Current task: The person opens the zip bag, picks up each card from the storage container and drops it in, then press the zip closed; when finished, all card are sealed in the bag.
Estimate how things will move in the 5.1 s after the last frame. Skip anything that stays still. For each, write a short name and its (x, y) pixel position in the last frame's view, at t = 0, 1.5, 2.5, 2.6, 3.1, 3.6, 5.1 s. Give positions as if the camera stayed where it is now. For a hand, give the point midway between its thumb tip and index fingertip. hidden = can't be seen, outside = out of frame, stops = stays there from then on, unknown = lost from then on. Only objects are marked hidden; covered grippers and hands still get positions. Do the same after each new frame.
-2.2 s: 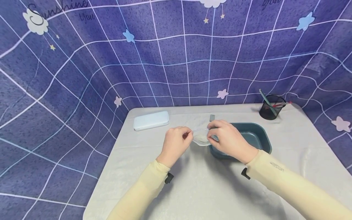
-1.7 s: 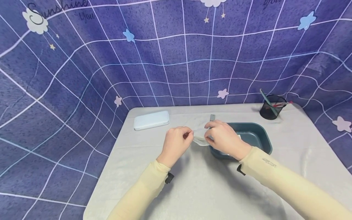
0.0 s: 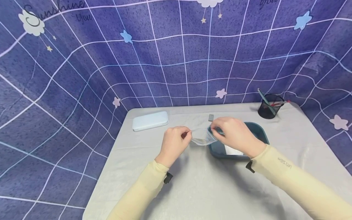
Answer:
small white paper card: (234, 150) (234, 150) (231, 141) (231, 141) (230, 137) (218, 121) (199, 139)
right hand: (210, 130) (230, 143) (233, 133) (234, 133) (234, 131) (227, 123) (204, 139)

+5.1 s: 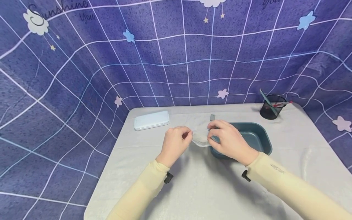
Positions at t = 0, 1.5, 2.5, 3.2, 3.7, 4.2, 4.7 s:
right hand: (206, 139) (205, 139) (201, 139) (212, 129) (228, 131) (230, 142) (231, 142)

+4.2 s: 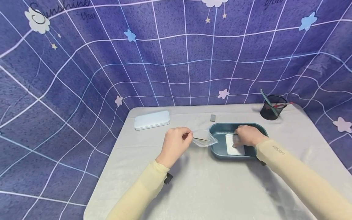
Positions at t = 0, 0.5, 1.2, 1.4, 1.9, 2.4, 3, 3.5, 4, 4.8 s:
small white paper card: (234, 145) (234, 145) (238, 143) (238, 142) (241, 140) hidden (215, 136) (209, 136) (205, 137) (204, 138)
right hand: (231, 142) (231, 142) (234, 138) (236, 135) (238, 136) (235, 131) (221, 138) (210, 140) (204, 139) (204, 140)

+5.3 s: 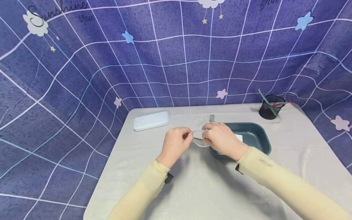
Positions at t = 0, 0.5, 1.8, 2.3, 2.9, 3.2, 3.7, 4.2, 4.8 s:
small white paper card: (239, 137) (239, 137) (239, 137) (232, 143) (229, 142) hidden (219, 131) (212, 136) (201, 138)
right hand: (204, 140) (213, 132) (232, 141) (233, 139) (235, 133) (234, 136) (228, 131) (220, 136) (210, 138)

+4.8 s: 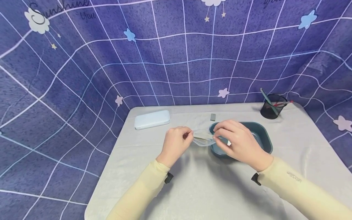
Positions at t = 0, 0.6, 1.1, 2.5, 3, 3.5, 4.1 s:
small white paper card: (205, 136) (200, 138) (198, 138) hidden hidden hidden hidden
right hand: (212, 137) (203, 139) (202, 139) (210, 128) (230, 127) (236, 138) (235, 144)

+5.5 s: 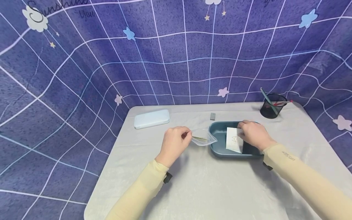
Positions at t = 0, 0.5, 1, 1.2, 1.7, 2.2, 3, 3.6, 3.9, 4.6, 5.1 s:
small white paper card: (234, 138) (234, 135) (227, 128) (227, 126) (210, 135) (203, 137) (200, 138) (200, 138) hidden hidden hidden
right hand: (236, 132) (235, 131) (233, 129) (231, 128) (216, 137) (206, 139) (204, 139) (203, 140) (203, 136) (227, 127) (234, 134)

